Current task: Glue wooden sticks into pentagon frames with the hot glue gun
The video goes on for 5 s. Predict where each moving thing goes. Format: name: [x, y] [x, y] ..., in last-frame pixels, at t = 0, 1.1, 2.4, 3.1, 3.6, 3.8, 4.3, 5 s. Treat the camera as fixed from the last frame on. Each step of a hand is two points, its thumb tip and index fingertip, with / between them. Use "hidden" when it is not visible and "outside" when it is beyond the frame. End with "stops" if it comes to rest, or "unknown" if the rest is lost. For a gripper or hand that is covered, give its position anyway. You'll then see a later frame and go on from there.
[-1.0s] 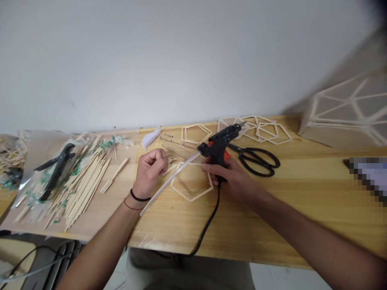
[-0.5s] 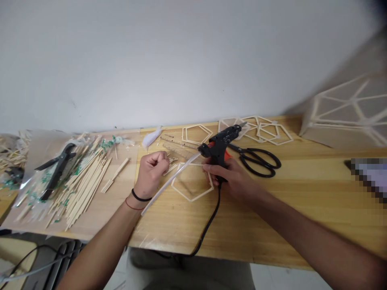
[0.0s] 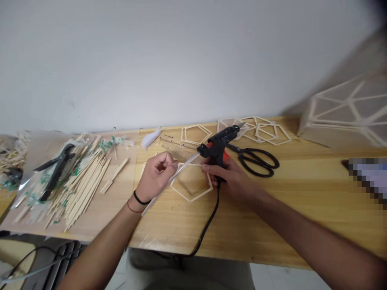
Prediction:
black hot glue gun: [217, 145] [222, 145] [220, 144] [223, 143] [223, 140] [224, 139] [203, 148] [207, 144]
wooden stick pentagon frame: [191, 180] [193, 177] [192, 178] [193, 179] [186, 170] [185, 168] [187, 167] [184, 162]
left hand: [179, 164]/[166, 172] [186, 158]/[179, 165] [185, 158]/[176, 167] [183, 164]/[184, 162] [179, 158]/[176, 158] [179, 158]/[178, 157] [180, 162]/[180, 151] [178, 157]/[174, 148]
right hand: [199, 166]/[204, 169] [199, 168]/[207, 173] [199, 166]/[205, 169] [201, 164]/[206, 169] [202, 158]/[212, 163] [201, 156]/[212, 160] [193, 168]/[200, 168] [205, 163]/[215, 171]

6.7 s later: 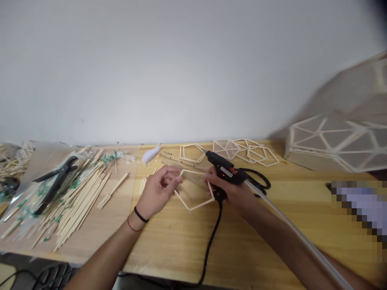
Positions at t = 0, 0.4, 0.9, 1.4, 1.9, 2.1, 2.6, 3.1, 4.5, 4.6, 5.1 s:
black hot glue gun: [224, 168] [229, 163] [226, 165] [218, 182] [219, 183] [219, 183] [219, 182] [218, 182] [222, 169] [222, 168] [219, 167]
wooden stick pentagon frame: [195, 188] [203, 181] [187, 158] [183, 157] [197, 169] [198, 170] [199, 171] [199, 171] [194, 179] [192, 178] [187, 179]
left hand: [182, 178]/[181, 174] [191, 190]/[192, 182] [175, 171]/[172, 177] [174, 171]/[173, 177] [184, 183]/[182, 186] [185, 184]/[183, 188] [186, 185]/[183, 188] [186, 185]/[184, 188] [180, 175]/[177, 183] [179, 175]/[177, 181] [175, 177]/[171, 174]
right hand: [202, 174]/[212, 183] [208, 168]/[217, 173] [211, 164]/[212, 175] [199, 187]/[206, 192] [199, 184]/[219, 195] [199, 185]/[218, 194] [197, 185]/[217, 194] [197, 185]/[217, 195] [206, 168]/[211, 183] [205, 167]/[209, 181] [203, 174]/[207, 172]

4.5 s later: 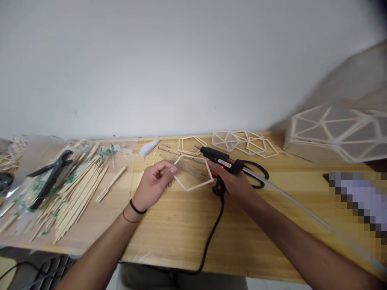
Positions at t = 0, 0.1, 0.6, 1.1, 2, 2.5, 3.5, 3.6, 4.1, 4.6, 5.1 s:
black hot glue gun: [221, 161] [221, 160] [218, 159] [215, 161] [209, 164] [208, 157] [205, 159] [204, 159] [200, 162] [197, 165] [195, 169]
wooden stick pentagon frame: [192, 172] [190, 171] [185, 172] [183, 170] [185, 173] [184, 172] [190, 171] [190, 172] [192, 174] [194, 181] [196, 176]
left hand: [178, 168]/[175, 176] [177, 167]/[175, 174] [173, 170]/[169, 167] [171, 168]/[168, 165] [176, 168]/[174, 166] [174, 167]/[172, 166] [181, 167]/[176, 170] [183, 168]/[178, 171] [189, 177]/[183, 175] [192, 178]/[186, 192] [198, 182]/[187, 185]
right hand: [204, 160]/[209, 176] [204, 159]/[208, 173] [201, 167]/[206, 164] unknown

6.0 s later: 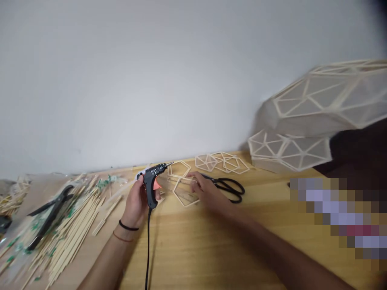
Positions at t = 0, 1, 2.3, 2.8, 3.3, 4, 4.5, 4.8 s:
black hot glue gun: [151, 178] hidden [153, 189] [153, 189] [152, 188] stops
wooden stick pentagon frame: [187, 191] [178, 190] [177, 197] stops
right hand: [192, 181]/[187, 179] [183, 185]/[188, 196] [180, 192]/[187, 202] [178, 196]/[186, 207] [180, 191]/[187, 206] [181, 189]/[188, 205] stops

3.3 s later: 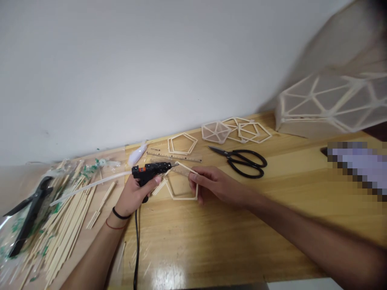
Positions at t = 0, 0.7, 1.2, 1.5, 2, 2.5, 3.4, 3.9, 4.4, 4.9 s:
wooden stick pentagon frame: [182, 182] [183, 181] [184, 180] [184, 180] [184, 179] [185, 177] [191, 179] [193, 179] stops
left hand: [161, 178]/[160, 180] [160, 175]/[155, 186] stops
right hand: [186, 174]/[195, 189] [186, 170]/[196, 187] [188, 169]/[197, 186] [189, 169]/[198, 186] [189, 168]/[197, 186] [189, 168]/[199, 185] [193, 165]/[198, 182] stops

